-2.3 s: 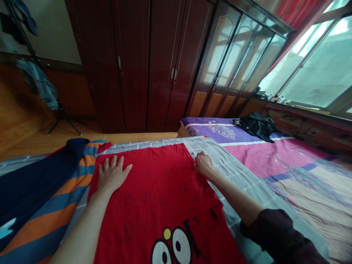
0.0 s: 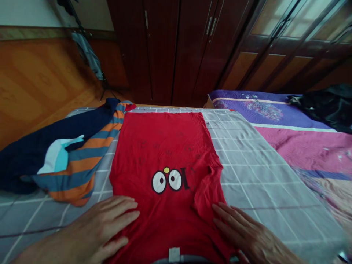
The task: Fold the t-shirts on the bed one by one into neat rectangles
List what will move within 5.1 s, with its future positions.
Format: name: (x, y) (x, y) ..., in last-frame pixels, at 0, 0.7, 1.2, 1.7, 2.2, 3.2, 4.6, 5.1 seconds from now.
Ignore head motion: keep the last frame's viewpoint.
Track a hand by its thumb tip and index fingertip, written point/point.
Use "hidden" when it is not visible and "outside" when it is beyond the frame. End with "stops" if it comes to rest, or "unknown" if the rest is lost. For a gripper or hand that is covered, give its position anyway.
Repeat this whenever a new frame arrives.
red t-shirt with cartoon eyes: (165, 172) (166, 172) (167, 164) (167, 135) stops
left hand: (120, 235)/(140, 217) (100, 259)/(137, 233) (114, 193)/(124, 187) (142, 113)/(142, 117) (141, 113)/(141, 112) (142, 119)/(141, 113) (150, 126)/(147, 118) (151, 125)/(146, 118)
right hand: (243, 253)/(219, 224) (225, 212)/(217, 219) (221, 189)/(218, 192) (191, 114)/(192, 118) (190, 112)/(189, 112) (193, 114)/(194, 108) (146, 132)/(150, 121) (181, 123)/(187, 115)

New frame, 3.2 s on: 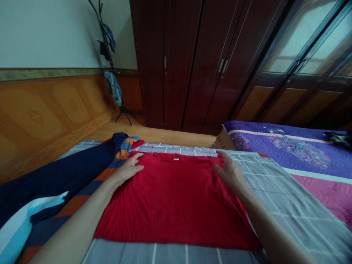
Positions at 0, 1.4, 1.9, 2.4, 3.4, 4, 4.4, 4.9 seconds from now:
left hand: (145, 166)/(146, 154) (156, 173)/(153, 159) (156, 173)/(152, 159) (156, 173)/(152, 159) (162, 178)/(160, 161) (184, 227)/(181, 196) (128, 218)/(132, 192) outside/(191, 254)
right hand: (213, 165)/(213, 154) (148, 188)/(155, 169) (196, 175)/(204, 162) (222, 190)/(229, 177) (198, 196)/(197, 182) (204, 194)/(199, 182) (201, 195)/(198, 184) (187, 206)/(190, 188)

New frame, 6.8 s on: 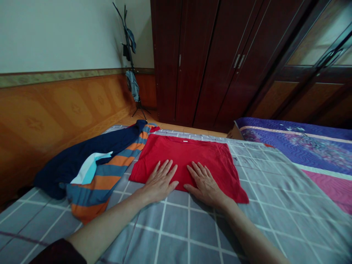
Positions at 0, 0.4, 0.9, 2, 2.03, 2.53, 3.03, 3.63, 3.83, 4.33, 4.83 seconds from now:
red t-shirt with cartoon eyes: (186, 164) (186, 165) (185, 164) (186, 165) (187, 165) (186, 166) (194, 207) (192, 203) (190, 203) (182, 203) (162, 197)
left hand: (176, 183)/(177, 167) (144, 177)/(142, 161) (130, 177)/(138, 178) (147, 189)/(153, 172) (146, 188)/(152, 172) (134, 177)/(146, 173) (132, 237)/(149, 229) (155, 179)/(161, 174) (144, 163)/(150, 162) (140, 159)/(145, 159) (148, 169)/(150, 158)
right hand: (185, 185)/(188, 167) (197, 187)/(199, 164) (199, 195)/(197, 165) (187, 201)/(188, 177) (192, 200)/(193, 177) (245, 201)/(231, 191) (308, 250)/(293, 236) (268, 221)/(277, 234) (269, 213)/(268, 222) (226, 179)/(219, 175) (143, 212)/(137, 192)

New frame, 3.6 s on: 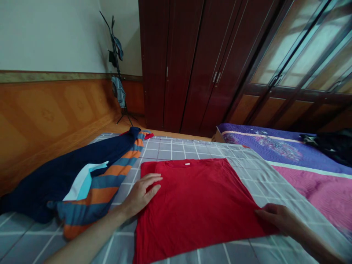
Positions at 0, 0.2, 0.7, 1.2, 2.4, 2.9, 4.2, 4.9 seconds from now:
red t-shirt with cartoon eyes: (194, 203) (193, 204) (187, 204) (167, 201) (167, 201) (168, 200) (164, 200) (167, 201)
left hand: (159, 185)/(164, 179) (147, 170)/(151, 169) (142, 166)/(145, 167) (151, 175)/(150, 165) (142, 179)/(148, 163) (145, 174)/(146, 165) (175, 241)/(178, 198) (173, 244)/(186, 222)
right hand: (254, 209)/(261, 219) (254, 202)/(254, 209) (222, 177)/(215, 175) (150, 220)/(141, 201) (145, 240)/(137, 237) (140, 248)/(137, 244) (183, 221)/(176, 221) (183, 192)/(179, 182)

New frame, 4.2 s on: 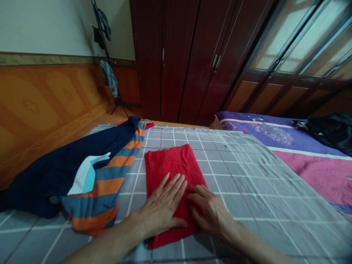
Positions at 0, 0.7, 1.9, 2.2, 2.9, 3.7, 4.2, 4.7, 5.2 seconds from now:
left hand: (188, 224)/(188, 184) (186, 226)/(197, 206) (190, 225)/(199, 207) (187, 221)/(189, 207) (151, 154)/(153, 153) (145, 152)/(147, 154) (178, 170)/(172, 153) (174, 167)/(170, 150) (161, 160)/(161, 150)
right hand: (195, 205)/(188, 206) (191, 178)/(186, 170) (151, 164)/(152, 151) (172, 179)/(169, 162) (175, 229)/(165, 197) (175, 228)/(165, 197) (175, 228)/(165, 197) (175, 229)/(165, 197) (178, 227)/(166, 197)

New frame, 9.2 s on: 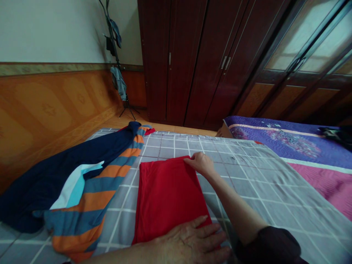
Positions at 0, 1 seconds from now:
right hand: (186, 159)/(192, 163) (187, 157)/(186, 155)

